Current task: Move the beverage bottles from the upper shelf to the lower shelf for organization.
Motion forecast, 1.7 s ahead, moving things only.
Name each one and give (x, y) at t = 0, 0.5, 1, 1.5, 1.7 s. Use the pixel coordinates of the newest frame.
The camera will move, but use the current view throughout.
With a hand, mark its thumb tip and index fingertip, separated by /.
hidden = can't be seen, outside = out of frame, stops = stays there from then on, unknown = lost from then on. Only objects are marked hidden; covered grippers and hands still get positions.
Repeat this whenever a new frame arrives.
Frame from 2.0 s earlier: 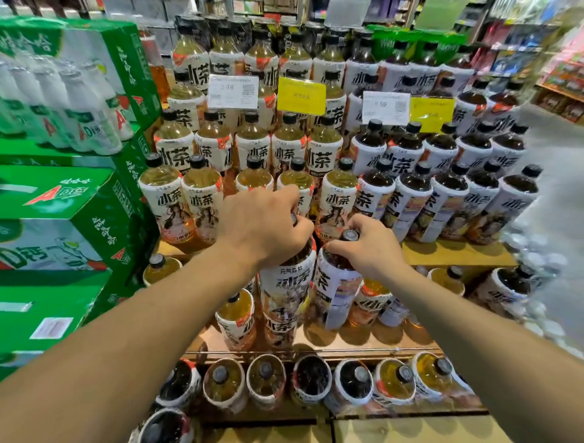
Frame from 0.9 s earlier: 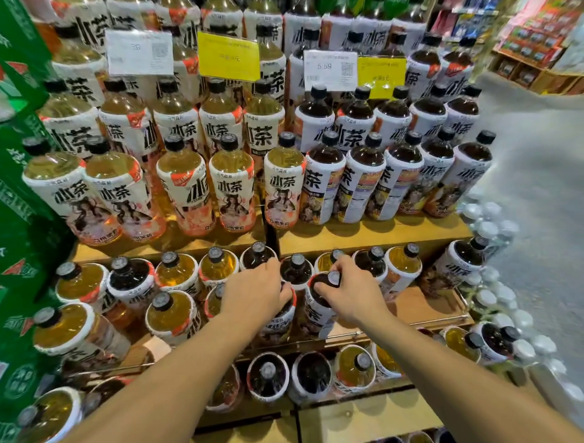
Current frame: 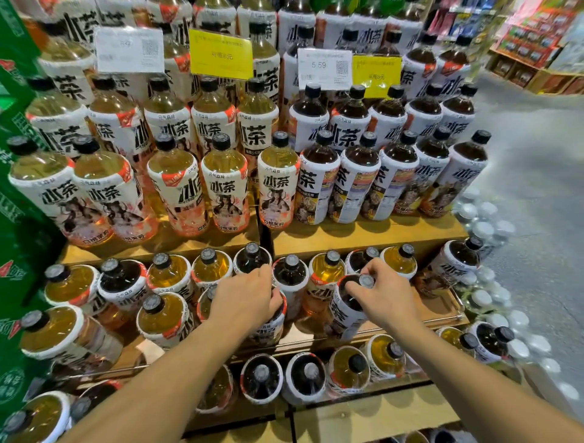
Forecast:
dark iced tea bottle: (267, 322) (317, 320) (343, 316) (341, 317) (337, 314)
dark iced tea bottle: (348, 308) (374, 308) (420, 296) (431, 274) (425, 272)
left hand: (279, 283)/(265, 283) (329, 278)/(314, 276) (356, 279)/(341, 278) (352, 283)/(340, 282) (347, 280)/(335, 280)
right hand: (347, 282)/(365, 281) (378, 278)/(393, 280) (431, 264)/(444, 269) (439, 249)/(453, 253) (429, 247)/(445, 250)

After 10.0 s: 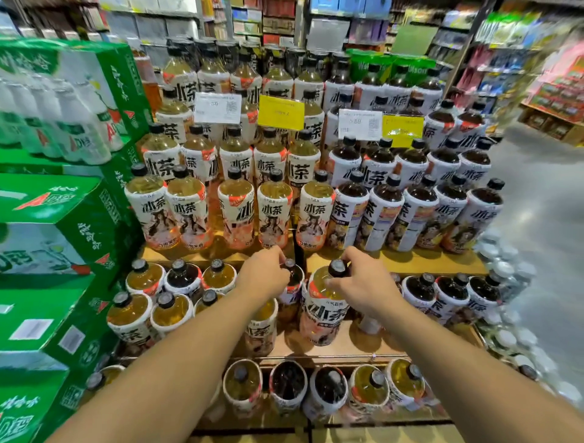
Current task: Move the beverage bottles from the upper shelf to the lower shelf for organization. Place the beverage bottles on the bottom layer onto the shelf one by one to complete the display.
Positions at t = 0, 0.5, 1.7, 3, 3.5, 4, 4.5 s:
yellow iced tea bottle: (324, 304) (316, 305) (286, 288) hidden (289, 282) stops
dark iced tea bottle: (289, 288) (295, 293) (263, 253) (370, 268) (372, 273) (358, 290) (359, 298)
left hand: (281, 268)/(282, 262) (291, 271)/(288, 259) (281, 203)/(262, 198) (394, 236)/(378, 227) (398, 237)/(383, 229) (371, 263)/(362, 258) (359, 291)/(351, 277)
right hand: (323, 277)/(340, 268) (315, 282)/(330, 273) (285, 270)/(292, 258) (366, 268)/(381, 233) (377, 262)/(385, 233) (365, 279)/(360, 251) (361, 298)/(356, 271)

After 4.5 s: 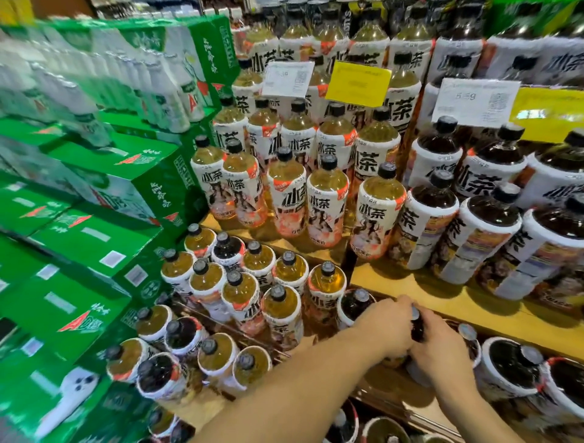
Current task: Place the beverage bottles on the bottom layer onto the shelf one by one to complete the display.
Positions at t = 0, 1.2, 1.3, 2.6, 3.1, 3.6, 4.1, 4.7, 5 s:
dark iced tea bottle: (229, 253) (232, 257) (228, 255) (215, 232) (270, 289) (358, 414) outside outside outside
left hand: (403, 330)/(400, 308) (206, 242)/(219, 236) (201, 240)/(214, 232) (209, 242)/(203, 208) (261, 318)/(262, 245) outside/(359, 374) outside outside outside
right hand: (406, 339)/(413, 303) (213, 249)/(215, 246) (208, 246)/(210, 239) (180, 199)/(178, 196) (240, 251)/(253, 238) (326, 399)/(371, 388) outside outside outside

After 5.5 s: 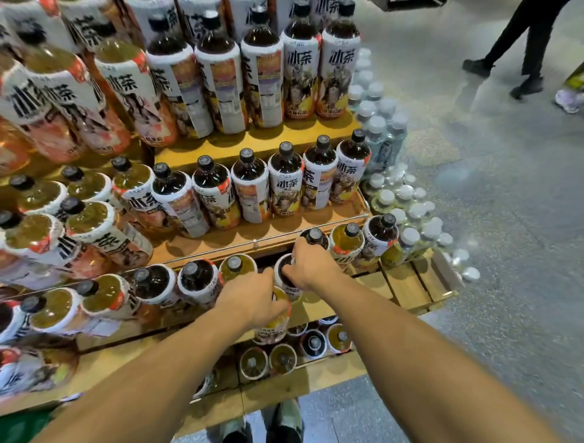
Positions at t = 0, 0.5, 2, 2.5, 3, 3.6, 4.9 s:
dark iced tea bottle: (289, 276) (272, 261) hidden hidden hidden hidden (273, 258)
yellow iced tea bottle: (272, 317) (242, 313) outside outside outside outside outside
left hand: (283, 297)/(268, 287) (243, 297)/(227, 291) outside outside outside outside outside
right hand: (284, 264)/(300, 252) (268, 245)/(281, 235) outside outside outside outside outside

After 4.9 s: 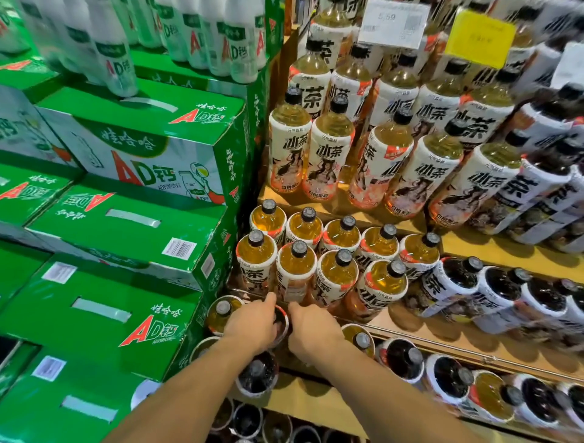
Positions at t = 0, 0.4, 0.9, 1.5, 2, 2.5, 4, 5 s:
dark iced tea bottle: (274, 326) (293, 321) (439, 335) outside outside outside outside outside
left hand: (274, 321)/(271, 302) (312, 299)/(295, 289) (477, 347)/(464, 298) outside outside outside outside outside
right hand: (294, 331)/(292, 316) (274, 341)/(292, 280) (417, 354)/(446, 299) outside outside outside outside outside

